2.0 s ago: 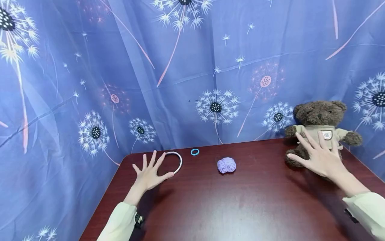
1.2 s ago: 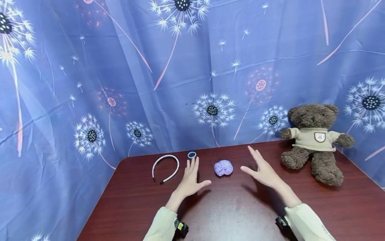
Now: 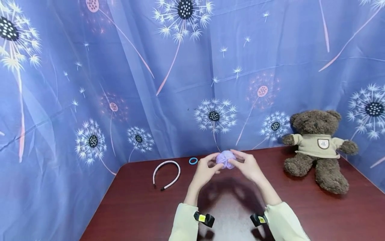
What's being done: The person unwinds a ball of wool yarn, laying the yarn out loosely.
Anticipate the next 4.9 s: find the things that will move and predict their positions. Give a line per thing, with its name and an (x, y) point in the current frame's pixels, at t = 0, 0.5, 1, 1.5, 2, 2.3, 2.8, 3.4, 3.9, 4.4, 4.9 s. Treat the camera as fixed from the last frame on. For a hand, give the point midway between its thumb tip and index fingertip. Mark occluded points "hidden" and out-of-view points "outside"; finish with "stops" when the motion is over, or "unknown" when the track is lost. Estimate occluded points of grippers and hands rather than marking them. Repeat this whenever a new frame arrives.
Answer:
ball of purple yarn: (226, 159) (224, 142) (220, 138) (221, 137) (221, 137) (221, 139) (227, 152) (210, 144) (199, 144) (189, 144) (201, 147)
left hand: (224, 159) (219, 142) (215, 141) (218, 142) (217, 142) (217, 143) (221, 151) (204, 145) (195, 146) (185, 145) (198, 144)
right hand: (232, 155) (233, 137) (228, 145) (228, 144) (230, 146) (237, 143) (258, 134) (274, 133) (294, 131) (299, 134) (275, 131)

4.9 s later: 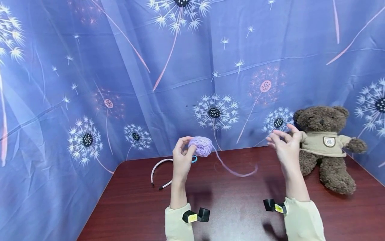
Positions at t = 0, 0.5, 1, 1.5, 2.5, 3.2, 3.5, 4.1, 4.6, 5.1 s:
ball of purple yarn: (200, 147) (209, 146) (211, 145) (204, 146) (190, 146) (184, 145) (184, 150) (173, 150) (189, 149) (213, 153)
left hand: (197, 143) (206, 140) (216, 138) (210, 144) (191, 140) (186, 142) (183, 142) (172, 143) (192, 143) (216, 147)
right hand: (279, 129) (221, 148) (222, 146) (242, 141) (276, 132) (295, 133) (302, 133) (303, 135) (274, 135) (224, 145)

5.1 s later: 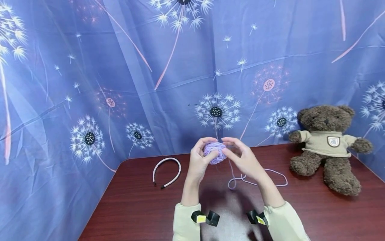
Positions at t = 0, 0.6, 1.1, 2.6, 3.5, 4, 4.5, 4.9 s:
ball of purple yarn: (215, 153) (217, 150) (207, 148) (199, 146) (213, 149) (203, 146) (196, 146) (192, 146)
left hand: (218, 146) (220, 144) (211, 144) (203, 144) (218, 147) (208, 144) (200, 143) (197, 144)
right hand: (225, 145) (226, 145) (239, 147) (279, 135) (227, 148) (245, 142) (275, 135) (294, 134)

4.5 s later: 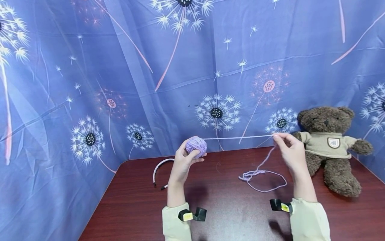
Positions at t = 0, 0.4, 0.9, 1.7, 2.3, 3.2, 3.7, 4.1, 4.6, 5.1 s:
ball of purple yarn: (196, 147) (193, 147) (183, 148) (199, 148) (204, 149) (208, 150) (210, 150) (205, 150) (203, 150) (205, 155)
left hand: (200, 144) (197, 145) (187, 144) (204, 146) (209, 147) (213, 148) (215, 148) (209, 149) (205, 145) (206, 149)
right hand: (275, 136) (294, 135) (303, 137) (289, 137) (254, 139) (220, 158) (225, 154) (241, 145) (252, 142) (264, 138)

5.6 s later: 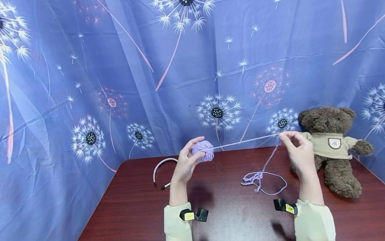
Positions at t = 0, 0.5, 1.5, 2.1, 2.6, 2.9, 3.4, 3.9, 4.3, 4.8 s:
ball of purple yarn: (203, 151) (199, 149) (179, 149) (192, 148) (212, 151) (214, 151) (215, 152) (209, 145) (195, 147) (245, 203)
left hand: (206, 146) (202, 144) (178, 142) (195, 142) (215, 146) (219, 147) (221, 148) (211, 144) (196, 142) (216, 146)
right hand: (283, 134) (291, 134) (310, 142) (282, 137) (229, 148) (225, 151) (230, 148) (252, 139) (266, 136) (267, 137)

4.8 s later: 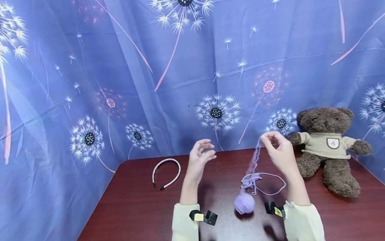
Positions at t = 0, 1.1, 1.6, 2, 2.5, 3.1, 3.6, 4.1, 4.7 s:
ball of purple yarn: (244, 204) (277, 228) (267, 219) (232, 178) (198, 155) (206, 150) (210, 150) (209, 150) (204, 148)
left hand: (215, 147) (280, 219) (274, 222) (240, 181) (204, 153) (211, 147) (216, 148) (216, 151) (209, 144)
right hand: (266, 137) (277, 138) (286, 137) (301, 137) (308, 137) (268, 138) (221, 152) (240, 144) (261, 138)

